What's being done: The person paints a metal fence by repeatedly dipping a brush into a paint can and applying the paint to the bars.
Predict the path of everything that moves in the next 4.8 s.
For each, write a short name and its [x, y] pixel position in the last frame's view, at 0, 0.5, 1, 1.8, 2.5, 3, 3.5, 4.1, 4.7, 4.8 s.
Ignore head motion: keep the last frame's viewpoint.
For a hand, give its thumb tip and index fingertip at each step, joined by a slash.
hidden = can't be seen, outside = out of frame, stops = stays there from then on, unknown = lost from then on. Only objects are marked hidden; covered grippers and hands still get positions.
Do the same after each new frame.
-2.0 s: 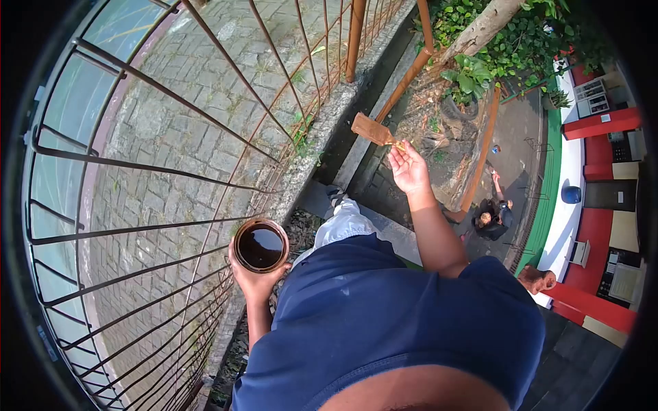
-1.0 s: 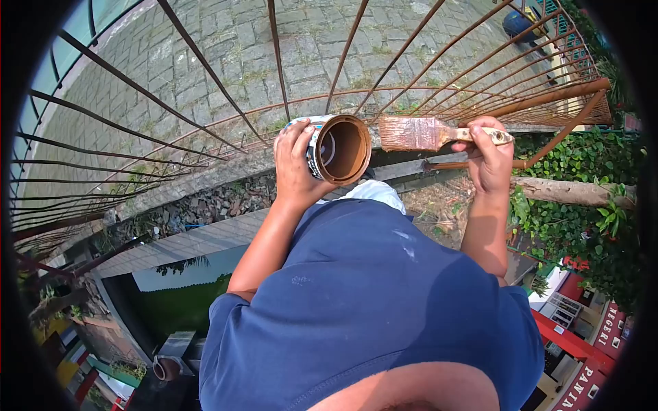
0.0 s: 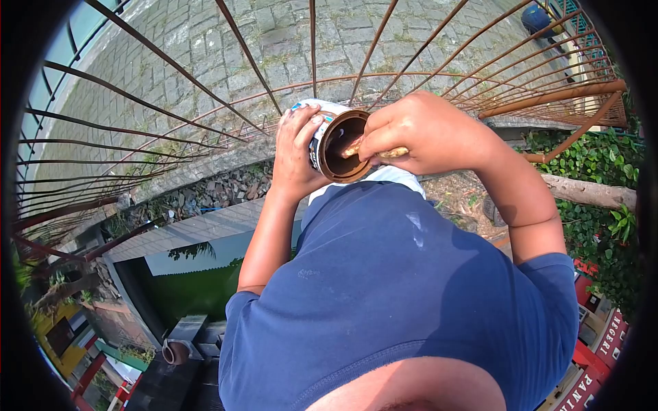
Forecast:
small open can of brown paint: [342, 145] [340, 142] [343, 136] [221, 148] [188, 170] [192, 168] [151, 176] [133, 195] [125, 188] [126, 188]
flat paintbrush with pale handle: [360, 150] [370, 138] [398, 119] [250, 123] [226, 123] [272, 124] [227, 155] [172, 146] [44, 143] [92, 145]
left hand: [348, 164]/[321, 118] [346, 167]/[317, 117] [359, 164]/[313, 117] [238, 172]/[193, 131] [208, 187]/[159, 161] [211, 183]/[163, 164] [169, 194]/[128, 167] [146, 219]/[121, 177] [139, 207]/[113, 177] [140, 208]/[115, 179]
right hand: [382, 163]/[371, 156] [392, 152]/[382, 144] [424, 118]/[418, 111] [268, 115]/[263, 108] [242, 105]/[239, 101] [288, 97]/[286, 99] [247, 141]/[241, 140] [186, 160]/[185, 154] [57, 166]/[45, 176] [110, 174]/[95, 176]

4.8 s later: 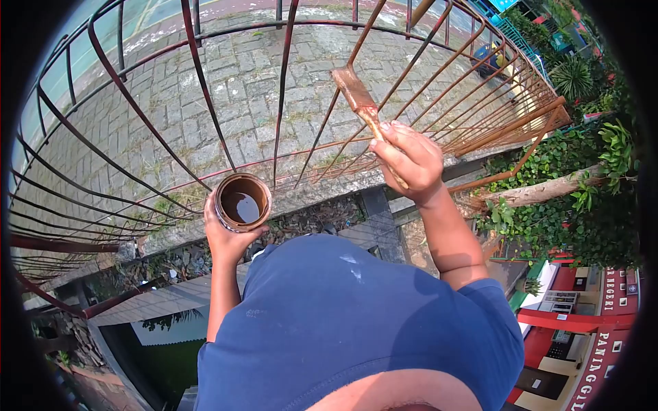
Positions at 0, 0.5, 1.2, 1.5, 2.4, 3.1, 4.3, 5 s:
small open can of brown paint: [242, 202] [237, 211] [237, 216] [236, 215] [231, 220] [225, 219] [239, 215] [241, 217]
flat paintbrush with pale handle: [368, 115] [327, 166] [341, 154] [329, 168] [352, 131] [416, 60] [493, 9] [473, 11]
left hand: [266, 227]/[217, 191] [259, 234]/[212, 199] [257, 238]/[212, 206] [257, 238]/[212, 206] [252, 240]/[206, 210] [247, 241]/[201, 210] [260, 238]/[214, 203] [266, 238]/[220, 205]
right hand: [379, 151]/[375, 144] [341, 189]/[335, 184] [347, 185]/[339, 182] [338, 196]/[330, 192] [369, 168]/[356, 161] [423, 117]/[413, 106] [499, 43]/[508, 33] [506, 19]/[505, 15]

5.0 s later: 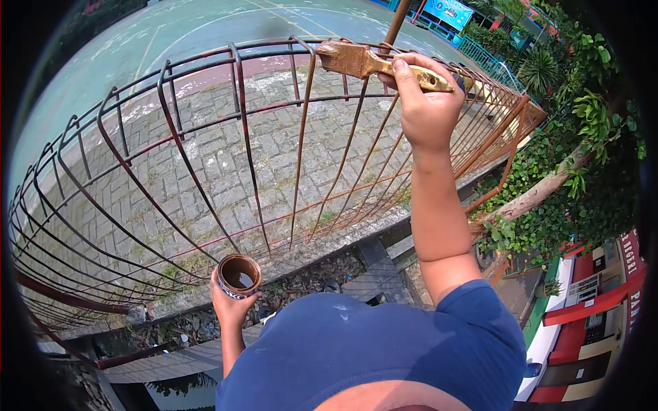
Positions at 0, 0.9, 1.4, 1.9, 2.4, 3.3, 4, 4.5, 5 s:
small open can of brown paint: [237, 276] [239, 278] [239, 276] [249, 266] [287, 262] [260, 252] [269, 249] [263, 254] [256, 255]
flat paintbrush with pale handle: [374, 65] [368, 111] [362, 119] [416, 116] [423, 117] [429, 128] [421, 101] [456, 109] [397, 74]
left hand: [260, 293]/[219, 267] [259, 296]/[218, 267] [258, 297]/[217, 265] [275, 284]/[228, 258] [313, 276]/[268, 253] [282, 273]/[241, 240] [292, 269]/[250, 240] [286, 272]/[243, 246] [277, 273]/[233, 246]
right hand: [403, 59]/[402, 55] [369, 120]/[373, 113] [357, 140]/[360, 131] [415, 127]/[419, 123] [417, 131]/[425, 124] [437, 143]/[440, 140] [446, 104]/[439, 98] [471, 123]/[474, 117] [398, 93]/[391, 85]

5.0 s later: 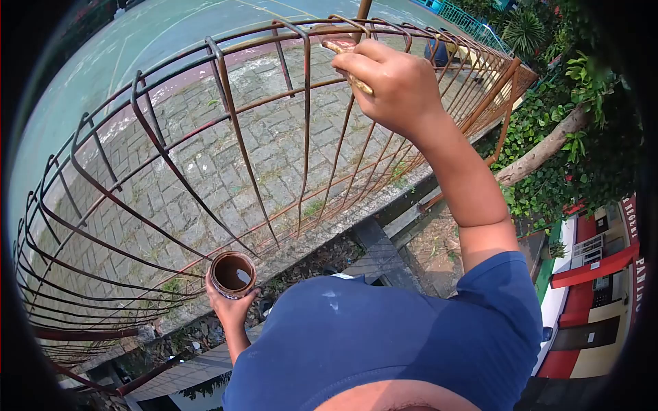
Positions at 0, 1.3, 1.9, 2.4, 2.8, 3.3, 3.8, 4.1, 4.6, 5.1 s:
small open can of brown paint: [232, 275] [236, 278] [237, 280] [233, 270] [243, 271] [241, 268] [241, 264] [245, 265] [269, 260] [271, 265]
flat paintbrush with pale handle: [345, 53] [336, 65] [355, 82] [387, 54] [392, 72] [380, 64] [378, 51] [383, 72] [405, 70] [418, 62]
left hand: [257, 291]/[209, 270] [258, 297]/[211, 272] [259, 296]/[212, 273] [257, 289]/[211, 264] [266, 289]/[220, 263] [261, 287]/[218, 259] [259, 285]/[217, 253] [261, 286]/[220, 254] [292, 275]/[242, 258] [298, 276]/[246, 259]
right hand: [350, 78]/[338, 70] [346, 85]/[337, 78] [378, 104]/[368, 93] [392, 72]/[381, 63] [402, 85]/[392, 77] [388, 70]/[381, 65] [386, 53]/[386, 48] [390, 80]/[390, 74] [418, 81]/[415, 75] [441, 62]/[436, 60]

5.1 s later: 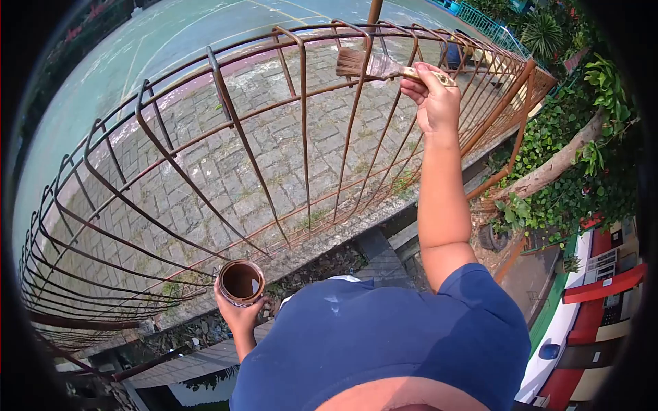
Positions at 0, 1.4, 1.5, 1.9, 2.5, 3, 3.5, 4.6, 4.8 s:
small open can of brown paint: [241, 284] [292, 244] [301, 240] [316, 234] [315, 241] [324, 234] [339, 229] stops
flat paintbrush with pale handle: [393, 68] [416, 140] [408, 153] [353, 223] [345, 235] [382, 213] [384, 210] [394, 209] [421, 180]
left hand: [266, 297]/[218, 276] [319, 260]/[266, 235] [326, 259]/[275, 228] [326, 255]/[293, 217] [323, 263]/[294, 221] [330, 258]/[301, 214] [341, 254]/[321, 210] [353, 249]/[315, 204] [352, 254]/[314, 208]
right hand: [421, 66]/[416, 64] [437, 150]/[439, 143] [430, 164]/[434, 154] [379, 231]/[370, 226] [367, 235]/[357, 237] [402, 207]/[397, 202] [397, 200]/[398, 196] [412, 207]/[412, 200] [440, 178]/[440, 172]

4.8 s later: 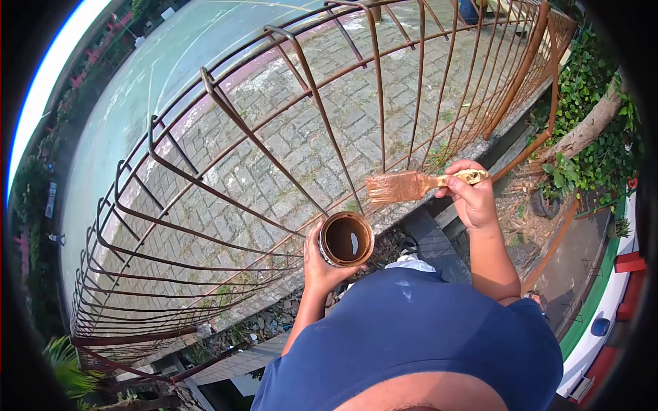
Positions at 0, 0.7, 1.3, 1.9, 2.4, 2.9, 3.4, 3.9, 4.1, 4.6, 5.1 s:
small open can of brown paint: [345, 239] [324, 264] [308, 265] [309, 262] [303, 261] [299, 257] [301, 259] [308, 258] [312, 257] stops
flat paintbrush with pale handle: [426, 184] [361, 56] [367, 34] [321, 57] [415, 32] [377, 29] [451, 16] [436, 24] [438, 21] [448, 37] [451, 38]
left hand: [364, 266]/[319, 223] [351, 282]/[298, 255] [337, 280]/[282, 258] [335, 279]/[283, 254] [329, 278]/[277, 255] [324, 274]/[275, 250] [328, 276]/[279, 249] [332, 276]/[283, 250] [339, 274]/[290, 249] stops
right hand: [449, 178]/[449, 170] [385, 60]/[380, 53] [391, 35]/[388, 27] [348, 70]/[339, 64] [454, 42]/[455, 30] [407, 42]/[412, 34] [483, 34]/[483, 26] [450, 37]/[453, 33] [452, 32]/[458, 25] [448, 56]/[456, 51] [458, 57]/[463, 50]

